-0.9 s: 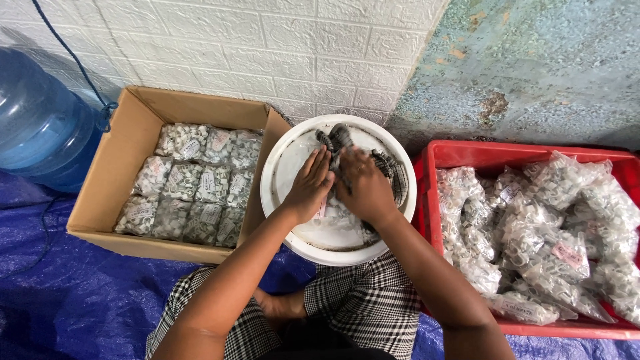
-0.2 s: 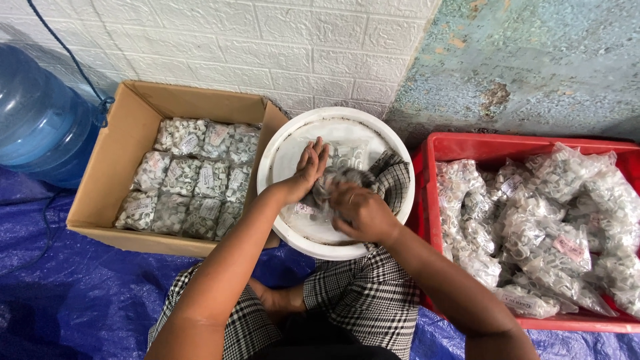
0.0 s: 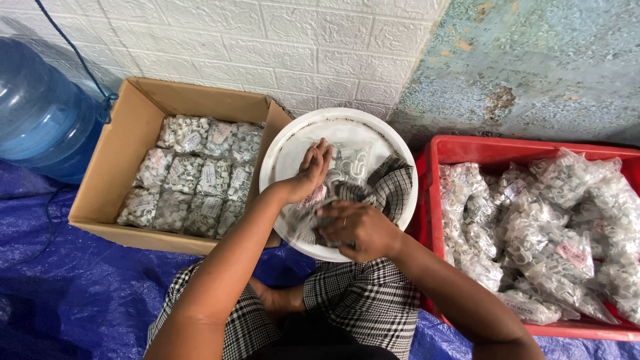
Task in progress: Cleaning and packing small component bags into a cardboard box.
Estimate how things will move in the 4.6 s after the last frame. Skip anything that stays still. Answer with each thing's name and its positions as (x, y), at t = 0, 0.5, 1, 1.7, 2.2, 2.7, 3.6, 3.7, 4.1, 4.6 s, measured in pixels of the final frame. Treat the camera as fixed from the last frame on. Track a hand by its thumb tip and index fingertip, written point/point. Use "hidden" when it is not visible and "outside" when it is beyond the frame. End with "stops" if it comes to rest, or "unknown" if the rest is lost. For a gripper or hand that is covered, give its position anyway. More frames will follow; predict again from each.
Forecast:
black and white plaid cloth: (368, 192) (362, 191) (362, 198) (372, 164) (366, 154) (364, 153) (375, 160) (374, 170) (382, 167) (380, 165)
clear bag of small white components: (332, 182) (335, 179) (334, 181) (338, 192) (348, 197) (349, 197) (339, 190) (334, 189) (339, 190) (338, 193)
left hand: (311, 156)/(321, 146) (313, 152)/(337, 151) (314, 154)/(332, 155) (347, 227)/(328, 151) (347, 229)/(352, 173) (349, 225)/(349, 170) (350, 223)/(333, 153) (344, 217)/(332, 156) stops
right hand: (331, 241)/(324, 235) (318, 232)/(311, 224) (316, 240)/(306, 226) (344, 173)/(342, 153) (316, 168)/(309, 148) (323, 168)/(316, 143) (342, 161)/(350, 141) (336, 184)/(343, 159) (338, 175)/(349, 148) (343, 167)/(351, 146)

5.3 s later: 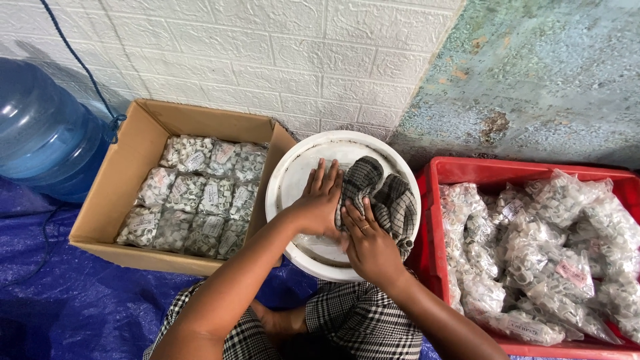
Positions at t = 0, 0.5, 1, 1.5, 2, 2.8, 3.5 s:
black and white plaid cloth: (380, 198) (380, 205) (383, 206) (386, 187) (370, 176) (382, 185) (389, 194)
clear bag of small white components: (335, 212) (342, 204) (344, 200) (347, 213) (348, 210) (342, 208) (343, 206)
left hand: (349, 241)/(342, 171) (336, 189)/(340, 165) (343, 191)/(344, 169) (358, 240)/(350, 182) (358, 238)/(358, 193) (357, 237)/(340, 172) (347, 228)/(343, 175)
right hand: (342, 232)/(342, 209) (338, 252)/(329, 238) (341, 241)/(333, 227) (338, 204)/(331, 193) (320, 201)/(317, 181) (346, 190)/(349, 168) (345, 212)/(352, 185)

